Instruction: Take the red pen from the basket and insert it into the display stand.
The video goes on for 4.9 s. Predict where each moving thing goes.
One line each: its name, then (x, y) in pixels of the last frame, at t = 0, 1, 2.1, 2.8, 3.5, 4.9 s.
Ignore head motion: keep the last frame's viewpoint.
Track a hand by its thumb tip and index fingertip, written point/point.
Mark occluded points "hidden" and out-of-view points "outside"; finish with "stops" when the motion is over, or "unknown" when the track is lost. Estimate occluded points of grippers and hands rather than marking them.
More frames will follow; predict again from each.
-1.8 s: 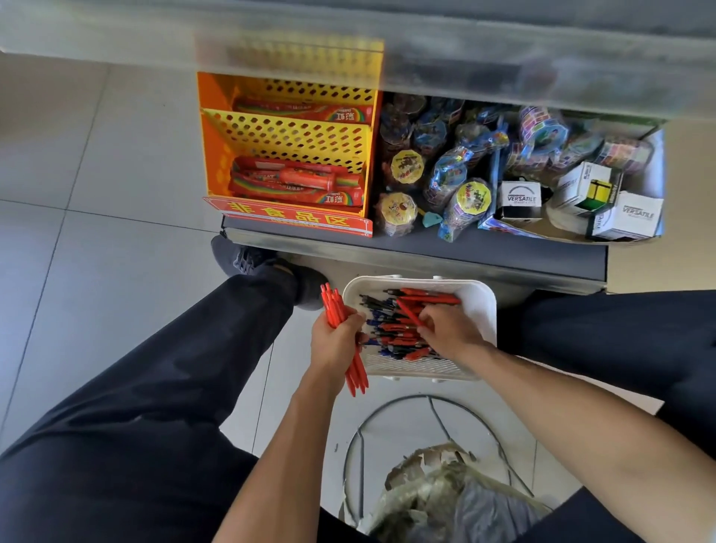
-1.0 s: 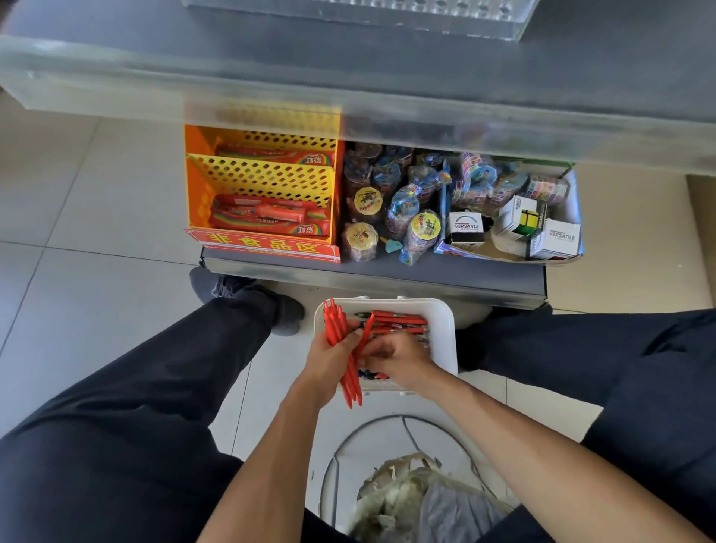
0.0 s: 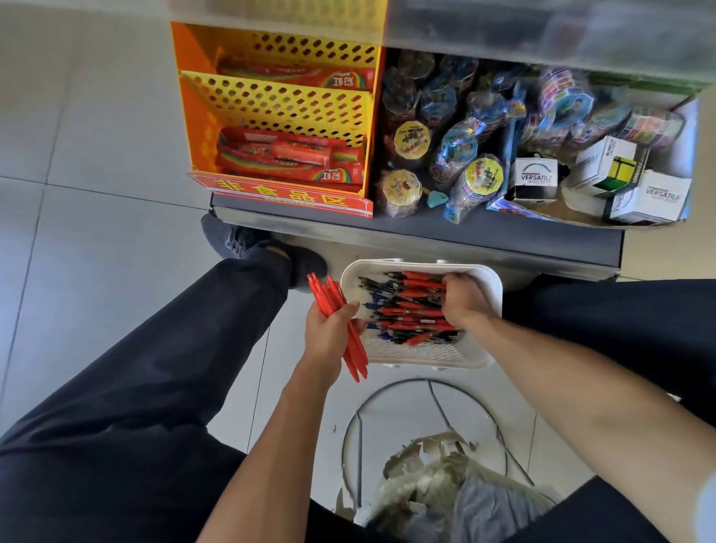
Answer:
bunch of red pens: (339, 326) (350, 328) (371, 310) hidden hidden hidden
left hand: (354, 305)/(350, 300) (368, 306)/(362, 304) (398, 281)/(389, 293) unknown
right hand: (453, 295)/(445, 286) (423, 347)/(432, 341) (407, 327)/(414, 296) unknown

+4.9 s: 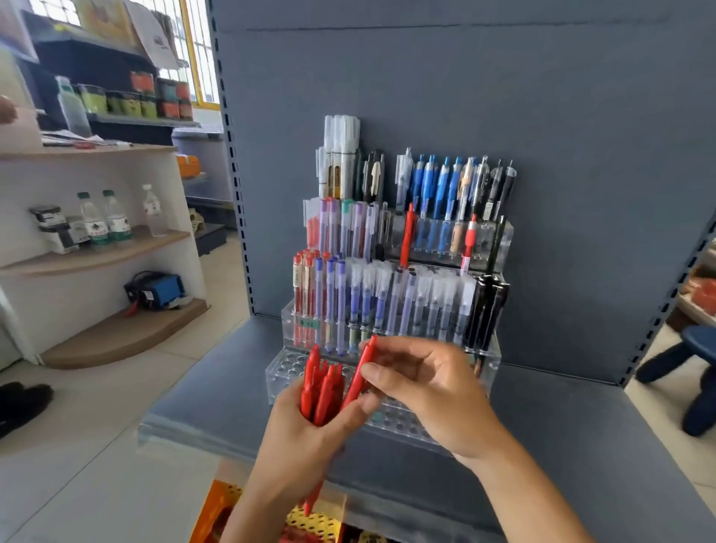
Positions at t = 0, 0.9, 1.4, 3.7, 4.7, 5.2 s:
bunch of red pens: (320, 420) (237, 419) (243, 420) (238, 422) hidden hidden
red pen: (359, 375) (295, 312) (288, 324) hidden hidden hidden
red pen: hidden hidden hidden (282, 318) (279, 334) (279, 334)
left hand: (379, 402)/(343, 411) (271, 376)/(256, 409) (273, 375)/(263, 402) (224, 370)/(229, 378) unknown
right hand: (366, 373)/(364, 350) (302, 299)/(313, 274) (290, 311)/(286, 294) (280, 327)/(284, 320) (239, 392)/(240, 386) (253, 399)/(252, 388)

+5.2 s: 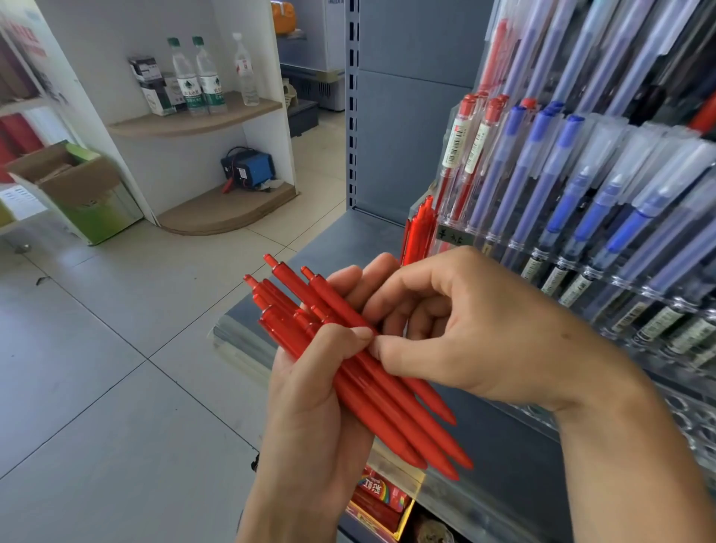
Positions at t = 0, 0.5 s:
red pen: (378, 345) (465, 205)
right hand: (361, 351)/(361, 333) (442, 231)/(455, 229)

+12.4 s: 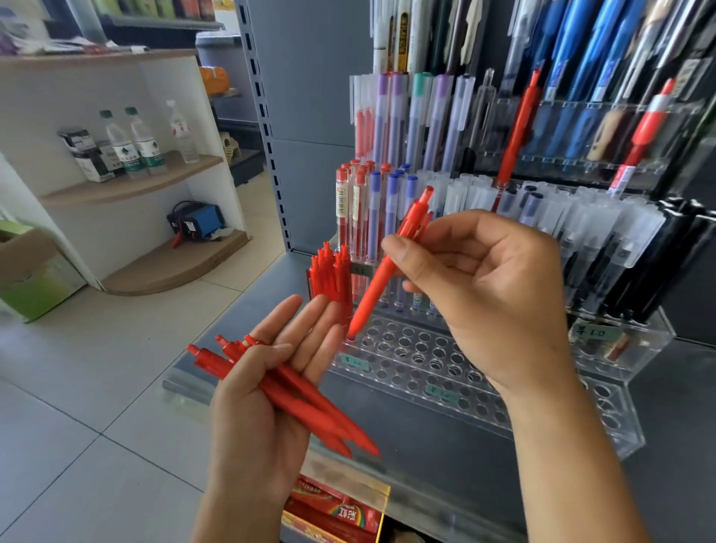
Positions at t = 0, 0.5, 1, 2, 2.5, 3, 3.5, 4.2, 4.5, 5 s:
bunch of red pens: (285, 394) (278, 394) (271, 393) (273, 409) (266, 409) (247, 406) (250, 403) stops
red pen: (389, 264) (358, 277) (336, 307) hidden hidden hidden hidden hidden hidden hidden
red pen: hidden hidden hidden (308, 409) (305, 408) (363, 347) (393, 267) (364, 293) (362, 295) (364, 303)
right hand: (389, 249)/(410, 249) (351, 259)/(370, 263) (321, 297)/(337, 298) (275, 378)/(275, 355) (287, 382)/(283, 366) (343, 322)/(338, 305) (391, 260)/(394, 248) (354, 277)/(358, 270) (348, 289)/(356, 287) (262, 369)/(259, 357)

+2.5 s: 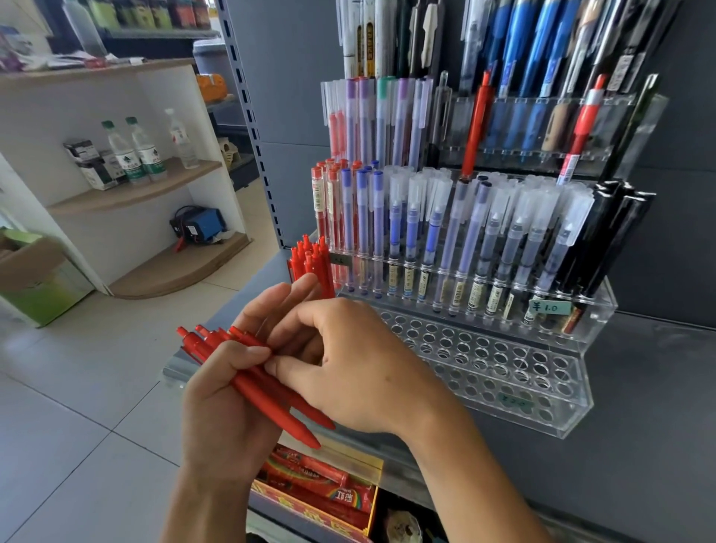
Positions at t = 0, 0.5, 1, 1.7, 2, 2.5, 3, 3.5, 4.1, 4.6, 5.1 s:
bunch of red pens: (248, 381) (232, 378) (235, 376) (234, 374) (239, 372) (237, 373) (235, 374) (233, 375) (231, 373) (232, 372) (237, 371)
red pen: (282, 377) (332, 323) (359, 253) (341, 280) (341, 283) (335, 286) stops
red pen: hidden hidden hidden hidden hidden hidden (260, 380) (299, 285) (342, 257) (347, 251) (341, 261)
left hand: (278, 341)/(307, 286) (239, 354)/(265, 297) (247, 351)/(273, 302) (244, 346)/(270, 299) (248, 352)/(275, 302) unknown
right hand: (268, 357)/(265, 345) (316, 302)/(311, 288) (359, 247)/(361, 236) (332, 265)/(336, 259) (328, 277)/(336, 276) (244, 344)/(243, 336) (236, 353)/(234, 334) (298, 277)/(295, 270) (340, 243)/(341, 238) (347, 240)/(348, 234) (339, 250)/(339, 244)

